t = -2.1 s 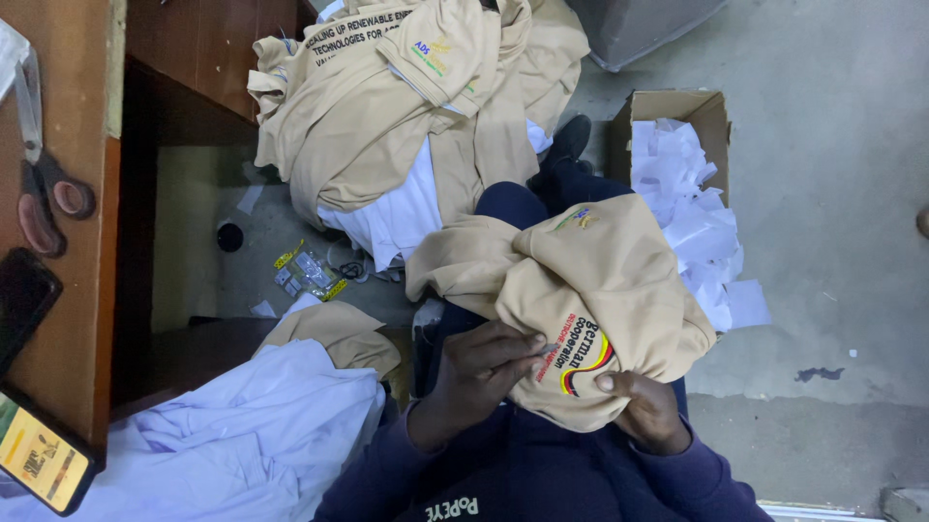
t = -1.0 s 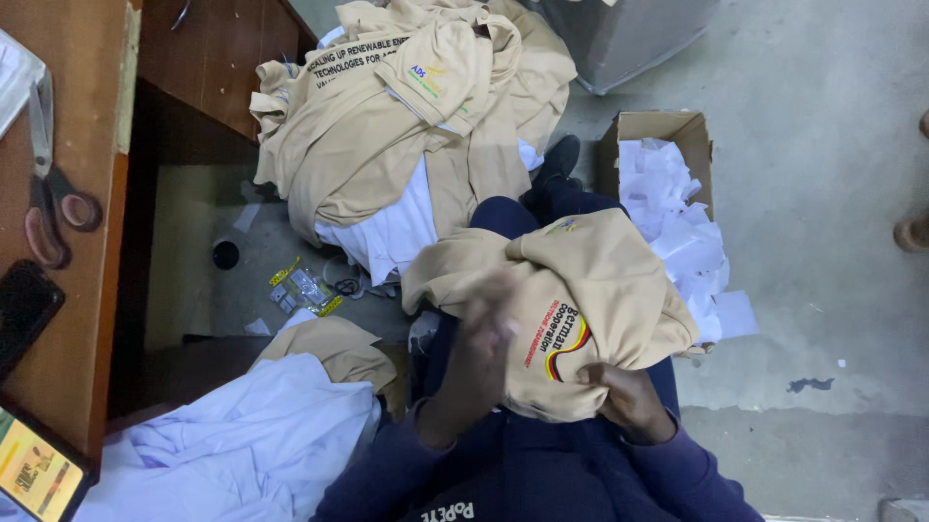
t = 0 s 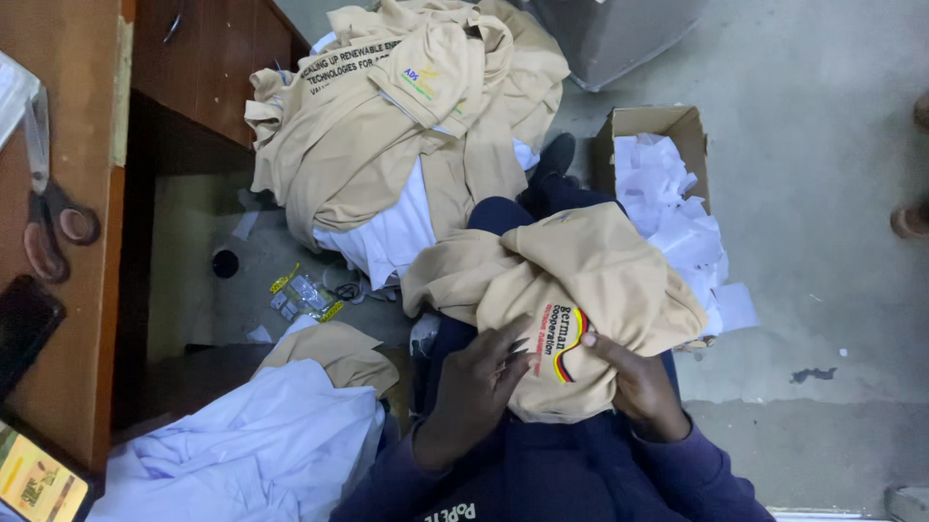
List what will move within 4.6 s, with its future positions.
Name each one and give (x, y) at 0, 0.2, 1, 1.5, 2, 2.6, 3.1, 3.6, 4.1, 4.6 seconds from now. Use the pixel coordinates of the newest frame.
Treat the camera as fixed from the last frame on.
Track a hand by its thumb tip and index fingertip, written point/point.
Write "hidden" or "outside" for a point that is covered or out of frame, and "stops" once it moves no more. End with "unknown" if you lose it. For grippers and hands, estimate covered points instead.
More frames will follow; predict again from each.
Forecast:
small thread snips: (517, 349) (540, 361) (539, 347) (541, 346) (541, 347) (540, 347) (551, 356) stops
left hand: (533, 364)/(532, 321) (542, 371)/(544, 323) (540, 360)/(544, 327) (545, 353)/(546, 319) (545, 353)/(547, 321) (543, 356)/(544, 323) (551, 362)/(558, 328) stops
right hand: (587, 336)/(580, 309) (586, 346)/(575, 319) (581, 343)/(561, 323) (583, 353)/(553, 333) (581, 355)/(551, 333) (576, 356)/(556, 322) (575, 342)/(549, 333) (590, 339)/(572, 333) (587, 338)/(560, 328) (584, 352)/(569, 333)

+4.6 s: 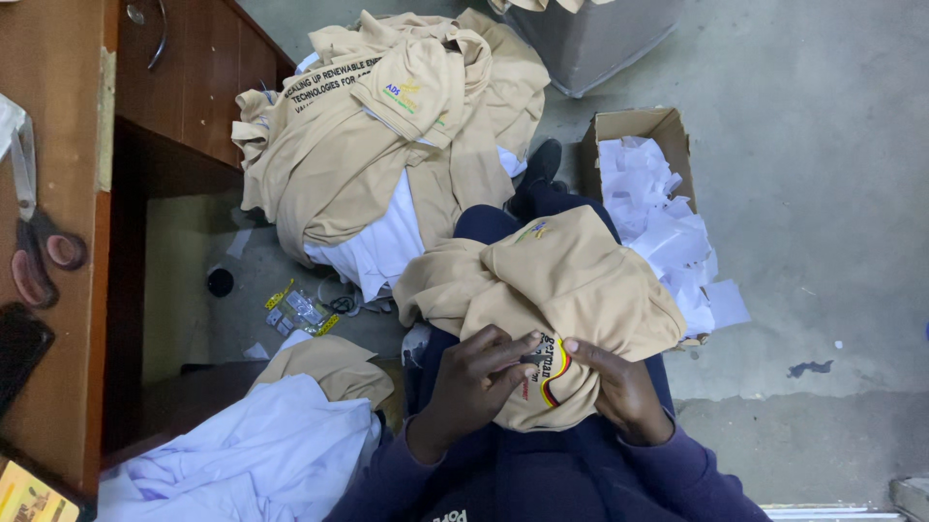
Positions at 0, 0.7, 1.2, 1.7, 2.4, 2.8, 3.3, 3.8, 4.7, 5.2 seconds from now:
right hand: (570, 357)/(555, 339) (568, 383)/(568, 349) (570, 373)/(563, 346) (571, 364)/(561, 346) (568, 373)/(559, 350) (578, 357)/(562, 342) (574, 343)/(544, 339) (576, 347)/(547, 342) (575, 358)/(552, 345) (585, 361)/(570, 345)

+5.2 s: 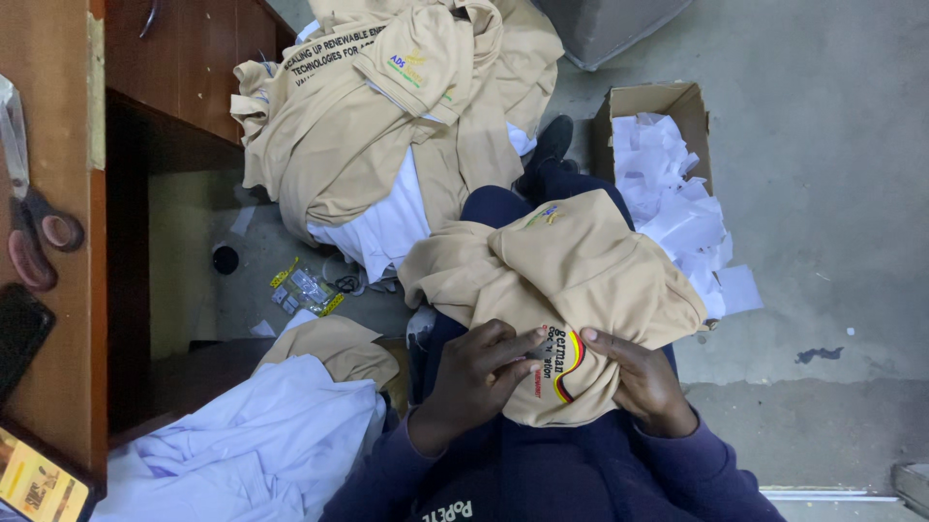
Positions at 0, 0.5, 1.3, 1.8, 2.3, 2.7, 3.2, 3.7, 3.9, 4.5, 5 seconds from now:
beige polo shirt with embroidered logos: (560, 296) (561, 297) (559, 298) (559, 299) (554, 301) (542, 290) (556, 269) (603, 226) stops
beige polo shirt with embroidered logos: (364, 101) (364, 101) (364, 101) (364, 101) (364, 101) (364, 101) (377, 32) (489, 275) (549, 285) (579, 261) (527, 300)
small thread snips: (534, 355) (540, 351) (535, 352) (524, 367) (443, 228) (407, 165) hidden hidden hidden (291, 263) (411, 294)
left hand: (533, 359)/(543, 329) (537, 358)/(546, 328) (537, 356)/(545, 342) (521, 373)/(527, 342) (514, 377)/(521, 362) (425, 184)/(432, 163) (399, 84)/(417, 78) (562, 332)/(592, 303) (421, 273)/(419, 244) (321, 255)/(351, 267) (394, 288)/(400, 271)
right hand: (594, 351)/(579, 333) (591, 338)/(567, 328) (595, 343)/(582, 315) (598, 332)/(559, 330) (582, 327)/(563, 327) (541, 309)/(561, 277) (636, 287)/(633, 281) (481, 357)/(474, 314) (466, 353)/(461, 316) (548, 329)/(540, 302) (615, 294)/(608, 269)

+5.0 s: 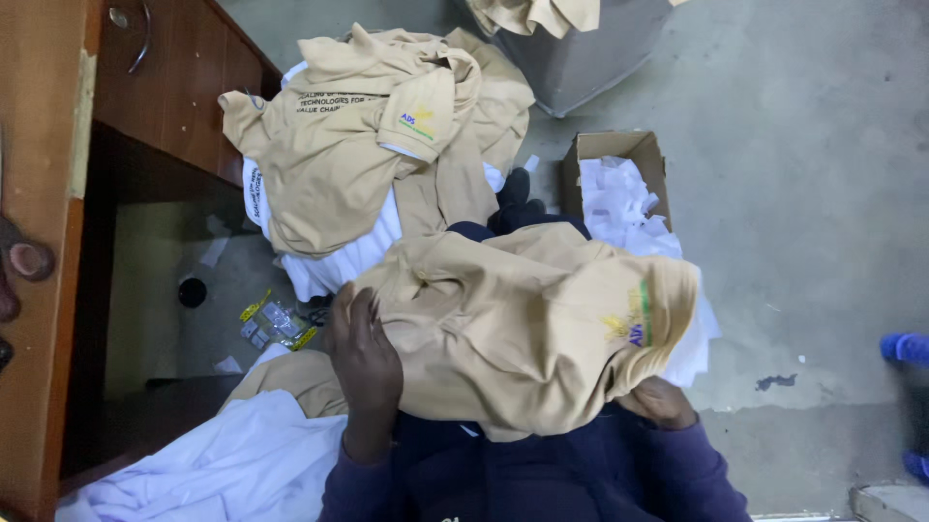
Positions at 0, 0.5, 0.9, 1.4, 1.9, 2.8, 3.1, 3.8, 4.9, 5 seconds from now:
beige polo shirt with embroidered logos: (508, 331) (483, 345) (485, 345) (491, 341) (490, 339) (485, 338) stops
small thread snips: (399, 323) (498, 349) (530, 364) (575, 386) (547, 393) (541, 378) (535, 379) (538, 382) stops
left hand: (380, 319)/(386, 302) (528, 341)/(526, 310) (514, 339)/(512, 308) (577, 411)/(574, 357) (544, 406)/(546, 369) (536, 395)/(535, 367) (532, 388)/(526, 365) (531, 393)/(527, 370) stops
right hand: (589, 325)/(582, 301) (653, 345)/(626, 323) (591, 369)/(565, 330) (599, 344)/(577, 324) (589, 349)/(566, 341) (586, 377)/(586, 347) (593, 356)/(566, 340) stops

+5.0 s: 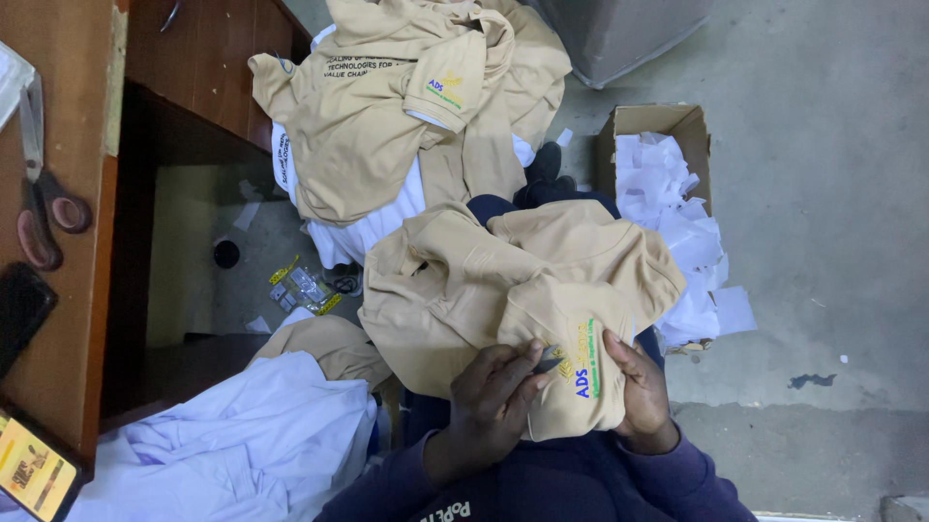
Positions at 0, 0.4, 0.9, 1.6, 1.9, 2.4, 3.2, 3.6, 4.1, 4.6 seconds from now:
small thread snips: (546, 364) (546, 362) (544, 351) (535, 351) (532, 348) (540, 345) (530, 338) (534, 351) (534, 347) (531, 343)
left hand: (543, 373)/(536, 344) (540, 374)/(538, 343) (533, 361)/(534, 342) (529, 364)/(524, 334) (527, 360)/(518, 332) (534, 362)/(530, 338) (525, 351)/(519, 329) (528, 364)/(523, 338) (530, 361)/(526, 340) (526, 355)/(521, 336)
right hand: (604, 336)/(576, 314) (601, 339)/(577, 313) (600, 339)/(573, 316) (606, 332)/(566, 312) (605, 335)/(569, 316) (584, 350)/(567, 333) (587, 357)/(584, 336) (594, 346)/(579, 326) (588, 376)/(590, 351) (587, 366)/(584, 343)

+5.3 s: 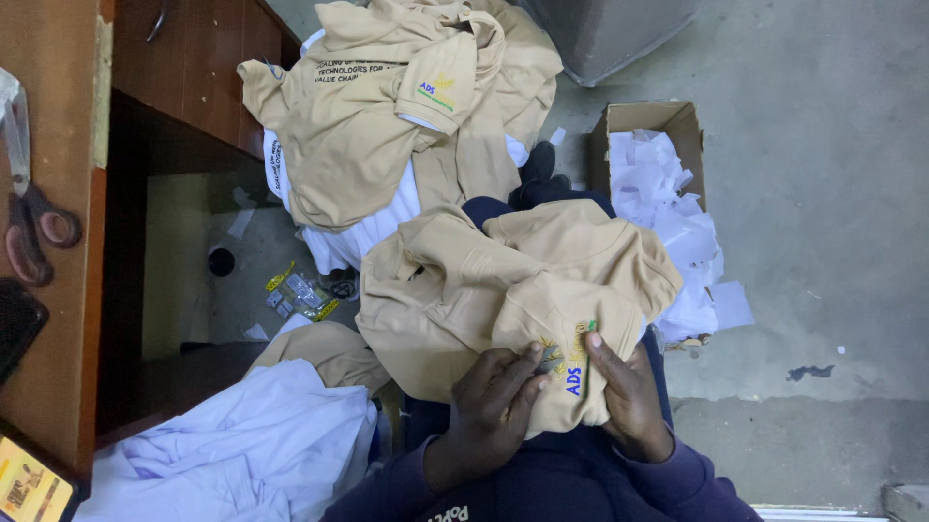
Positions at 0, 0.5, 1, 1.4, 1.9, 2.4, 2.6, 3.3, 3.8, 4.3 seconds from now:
small thread snips: (547, 362) (548, 363) (542, 355) (545, 358) (554, 368) (549, 365) (552, 364) (557, 368) (553, 372) (564, 375)
left hand: (541, 377)/(537, 346) (543, 378)/(537, 348) (537, 369)/(531, 345) (535, 369)/(537, 349) (549, 381)/(546, 353) (539, 378)/(541, 354) (541, 379)/(543, 356) (544, 381)/(549, 361) (546, 384)/(548, 359) (551, 389)/(556, 365)
right hand: (588, 332)/(567, 310) (584, 339)/(560, 320) (584, 335)/(564, 310) (588, 332)/(573, 308) (579, 337)/(567, 319) (577, 343)/(569, 320) (579, 342)/(573, 316) (579, 339)/(573, 324) (582, 337)/(577, 322) (578, 338)/(575, 329)

